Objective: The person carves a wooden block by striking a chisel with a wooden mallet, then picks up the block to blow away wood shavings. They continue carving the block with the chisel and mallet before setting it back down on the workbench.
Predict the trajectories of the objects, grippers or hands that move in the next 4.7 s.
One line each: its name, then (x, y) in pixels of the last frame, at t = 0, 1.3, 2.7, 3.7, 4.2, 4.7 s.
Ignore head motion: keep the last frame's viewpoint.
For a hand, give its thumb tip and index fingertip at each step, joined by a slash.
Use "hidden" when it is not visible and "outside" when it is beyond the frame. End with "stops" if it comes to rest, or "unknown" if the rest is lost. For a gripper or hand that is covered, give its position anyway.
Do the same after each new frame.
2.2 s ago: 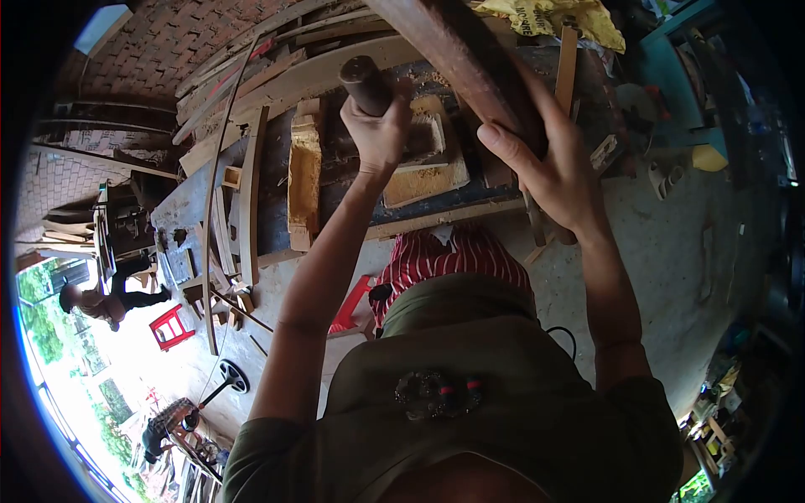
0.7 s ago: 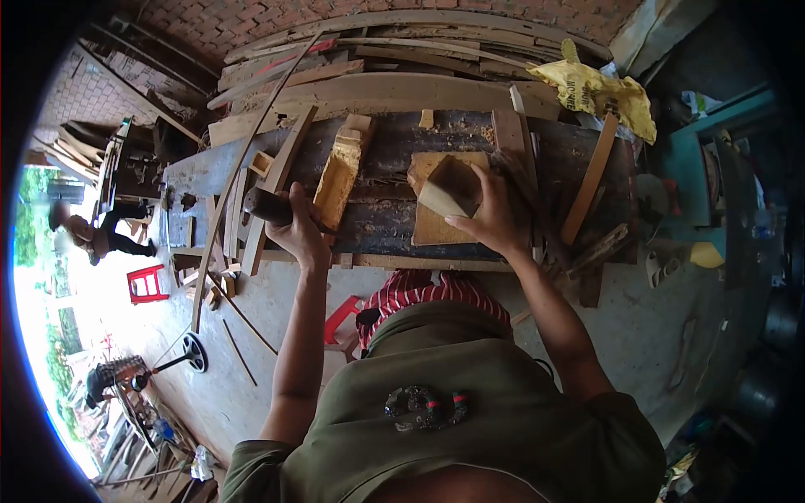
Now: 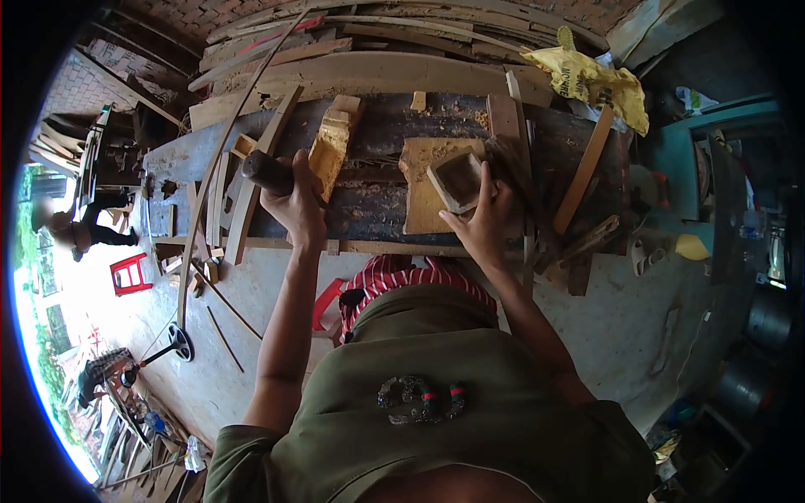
wooden-handled chisel: (277, 177) (272, 177) (271, 180) (483, 93) (504, 102) (497, 119)
dark wooden club mallet: (526, 191) (526, 191) (526, 191) (526, 191) (541, 173) (683, 233)
left hand: (301, 153)/(299, 168) (300, 154)/(297, 170) (299, 156)/(296, 172) (518, 91)/(498, 105) (525, 126)/(516, 121) (522, 135)/(517, 127)
right hand: (445, 212)/(493, 164) (438, 205)/(483, 146) (455, 194)/(469, 174) (521, 192)/(536, 175) (515, 186)/(533, 168) (601, 159)/(604, 127)

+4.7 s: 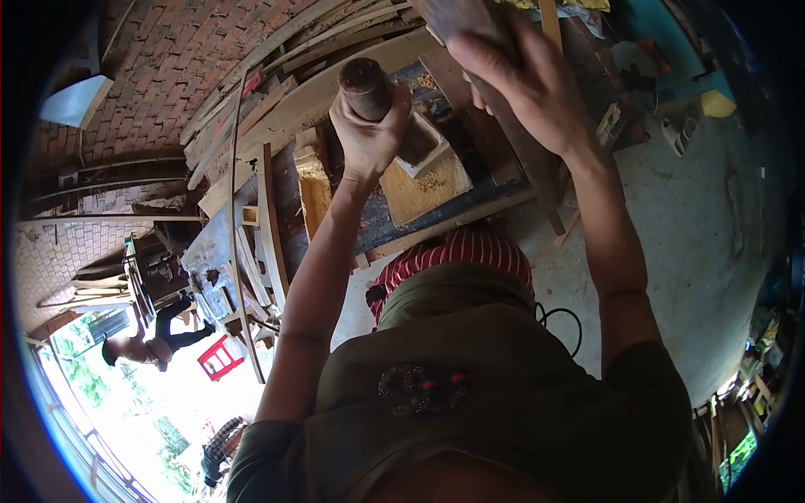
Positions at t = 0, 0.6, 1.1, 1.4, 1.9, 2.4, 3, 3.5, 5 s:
wooden-handled chisel: (367, 96) (373, 108) (369, 116) (336, 116) (336, 95) (323, 104) (334, 121) (297, 124) (358, 101)
dark wooden club mallet: (503, 82) (453, 124) (437, 156) (394, 144) (331, 72) (332, 111) (312, 154) (316, 147) (267, 171)
left hand: (403, 91)/(392, 88) (410, 100)/(394, 86) (405, 92)/(391, 79) (369, 84)/(360, 85) (371, 88)/(364, 89) (353, 90)/(349, 95) (365, 94)/(356, 88) (323, 106)/(313, 109) (389, 89)/(381, 84)
right hand: (450, 64)/(457, 26) (408, 105)/(435, 40) (413, 112)/(421, 56) (385, 113)/(397, 58) (363, 102)/(377, 46) (369, 97)/(370, 32) (375, 118)/(364, 52) (398, 115)/(401, 48) (399, 105)/(410, 45)

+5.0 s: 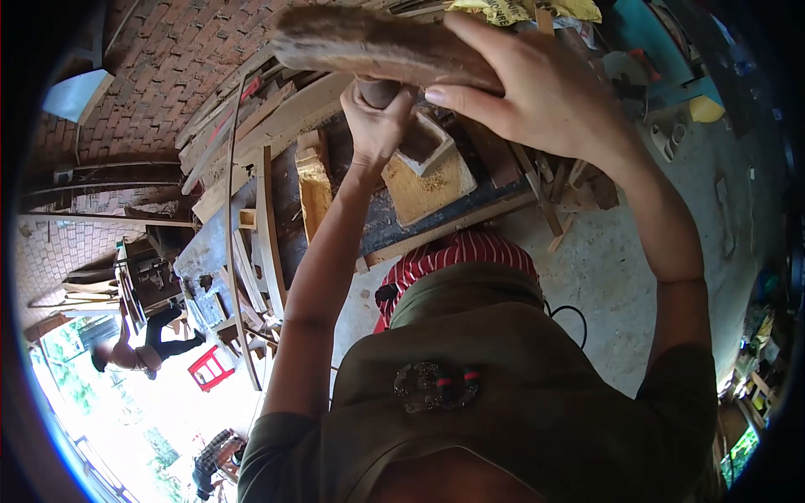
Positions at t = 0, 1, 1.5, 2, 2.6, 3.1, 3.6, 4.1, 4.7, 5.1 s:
wooden-handled chisel: (379, 93) (378, 87) (371, 107) (323, 98) (345, 107) (369, 77) (372, 94) (382, 98) (342, 91) (378, 104)
dark wooden club mallet: (434, 57) (546, 32) (433, 72) (426, 69) (419, 47) (499, 29) (416, 62) (407, 56) (471, 41) (436, 64)
left hand: (410, 83)/(401, 79) (409, 81)/(400, 86) (399, 84)/(390, 84) (352, 80)/(348, 90) (371, 86)/(365, 94) (400, 71)/(393, 77) (403, 76)/(391, 72) (411, 88)/(396, 79) (375, 82)/(366, 89) (404, 93)/(395, 90)
right hand: (437, 88)/(447, 37) (440, 62)/(456, 9) (432, 110)/(435, 49) (418, 105)/(432, 56) (405, 90)/(419, 39) (427, 49)/(447, 13) (406, 84)/(435, 33) (423, 105)/(439, 51) (444, 84)/(453, 37) (427, 109)/(442, 70)

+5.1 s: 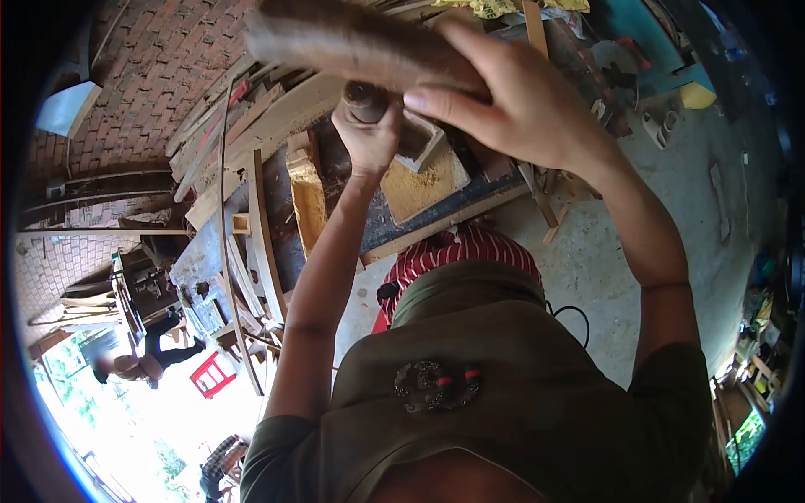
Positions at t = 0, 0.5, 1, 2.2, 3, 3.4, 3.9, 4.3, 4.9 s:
wooden-handled chisel: (367, 103) (362, 73) (381, 56) (318, 113) (366, 89) (364, 93) (355, 124) (294, 97) (339, 77)
dark wooden club mallet: (425, 60) (456, 41) (485, 18) (451, 75) (420, 54) (427, 50) (417, 82) (449, 79) (454, 60)
left hand: (394, 90)/(384, 87) (395, 66)/(389, 80) (416, 60)/(401, 68) (347, 85)/(341, 95) (395, 65)/(379, 71) (400, 76)/(377, 66) (382, 95)/(360, 87) (327, 71)/(325, 86) (375, 68)/(368, 80)
right hand: (418, 107)/(432, 66) (434, 77)/(436, 20) (454, 23)/outside (447, 103)/(459, 71) (427, 77)/(448, 29) (408, 67)/(438, 32) (415, 110)/(425, 63) (442, 119)/(453, 80) (443, 95)/(450, 58)

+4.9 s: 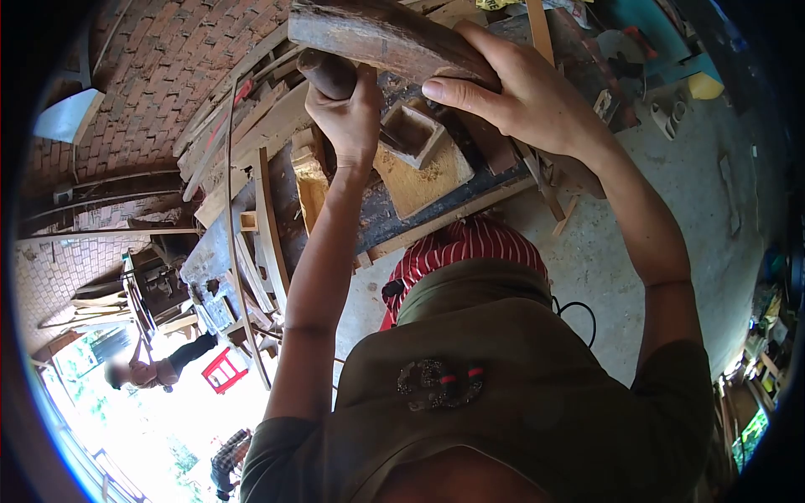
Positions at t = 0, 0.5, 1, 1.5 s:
wooden-handled chisel: (332, 77) (361, 96) (341, 117) (288, 99)
dark wooden club mallet: (443, 54) (411, 42) (382, 78) (436, 60)
left hand: (368, 66)/(362, 78) (397, 78)/(373, 75) (359, 88)/(342, 92) (321, 76)/(312, 91)
right hand: (432, 91)/(441, 52) (405, 73)/(423, 31) (387, 110)/(402, 61) (423, 96)/(440, 53)

